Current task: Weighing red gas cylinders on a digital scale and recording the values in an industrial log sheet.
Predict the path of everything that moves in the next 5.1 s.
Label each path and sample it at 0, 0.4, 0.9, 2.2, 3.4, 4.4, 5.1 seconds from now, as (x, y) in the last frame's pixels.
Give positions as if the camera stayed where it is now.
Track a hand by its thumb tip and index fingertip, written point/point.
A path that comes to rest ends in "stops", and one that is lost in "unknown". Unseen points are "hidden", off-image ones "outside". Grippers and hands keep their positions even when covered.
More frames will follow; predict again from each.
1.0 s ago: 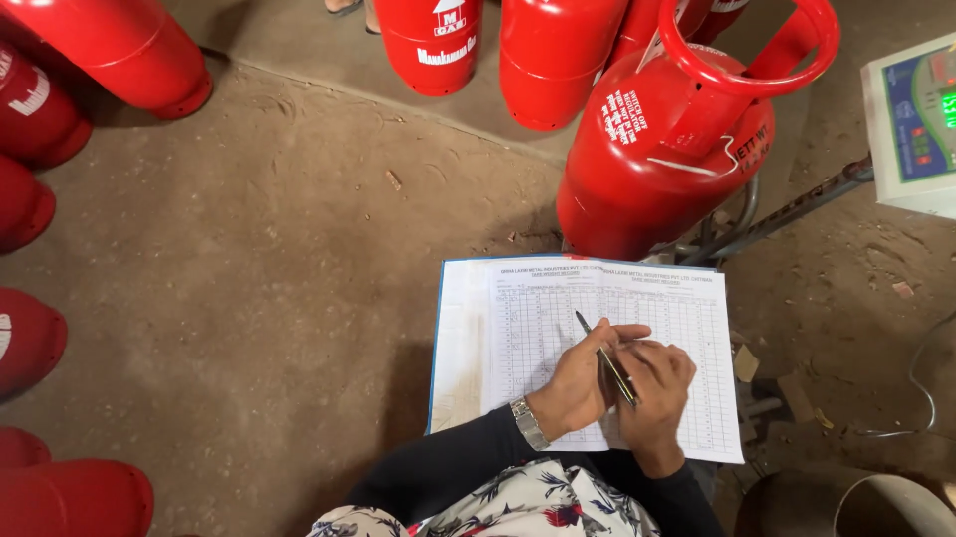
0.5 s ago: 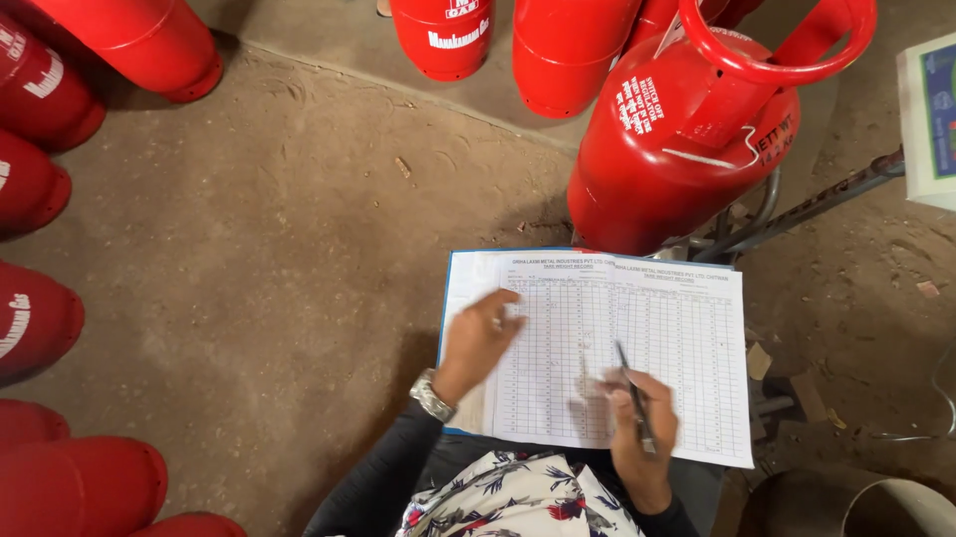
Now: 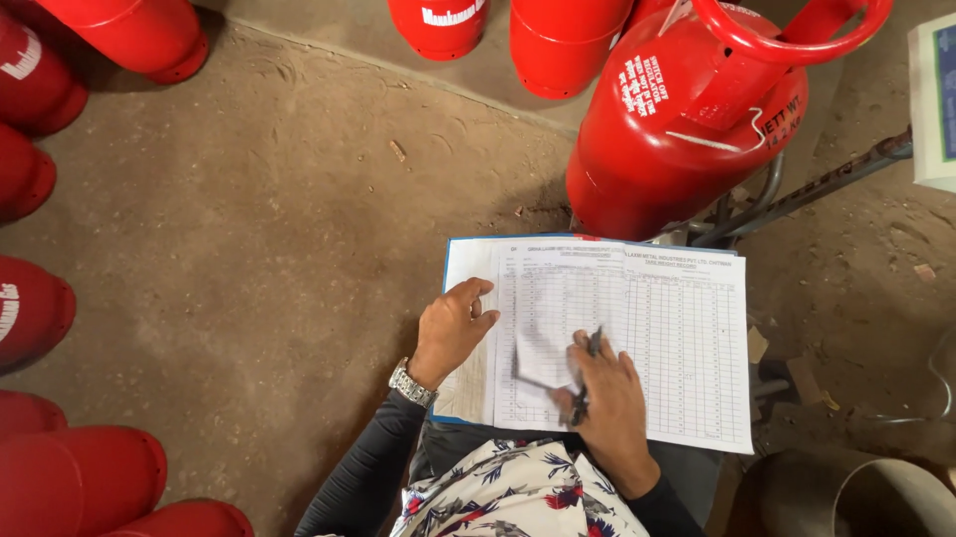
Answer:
black pen: (587, 376) (831, 422) (679, 334) (655, 333) (640, 330) (669, 253) (669, 259)
blue folder with log sheets: (597, 343) (598, 338) (617, 350) (641, 307) (861, 438) stops
left hand: (494, 316)/(488, 290) (504, 312)/(501, 280) (618, 322)/(625, 265) (611, 322)/(615, 264) (635, 296)/(647, 303) (683, 262)/(677, 275) (690, 266)/(690, 270)
right hand: (547, 395)/(573, 351) (767, 382)/(847, 379) (664, 312)/(647, 300) (642, 314)/(640, 321) (626, 326)/(640, 300) (692, 254)/(687, 251) (692, 255)/(687, 250)

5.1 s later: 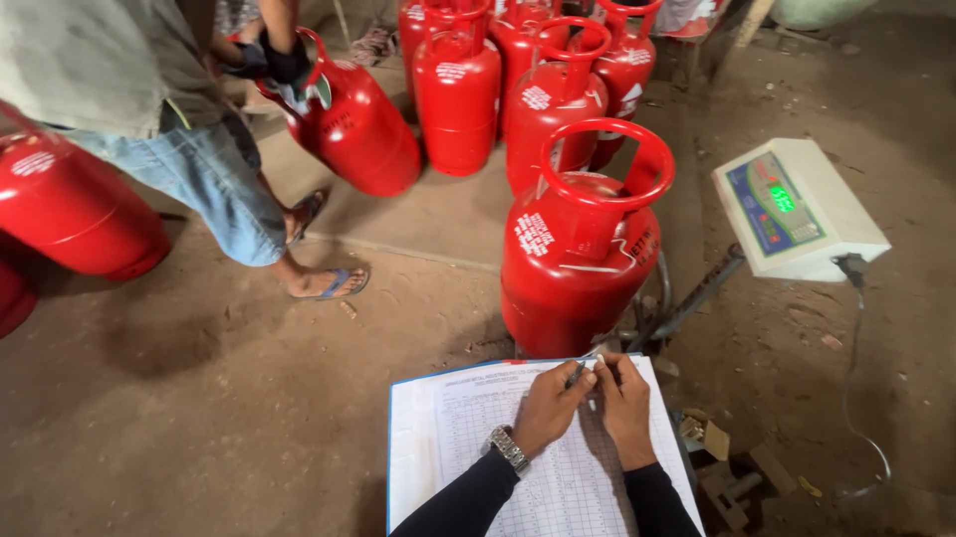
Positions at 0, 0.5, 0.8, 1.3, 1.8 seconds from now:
right hand: (599, 363)/(596, 359) (609, 362)/(603, 350) (609, 252)/(636, 199) (855, 120)/(951, 75) (857, 149)/(901, 115)

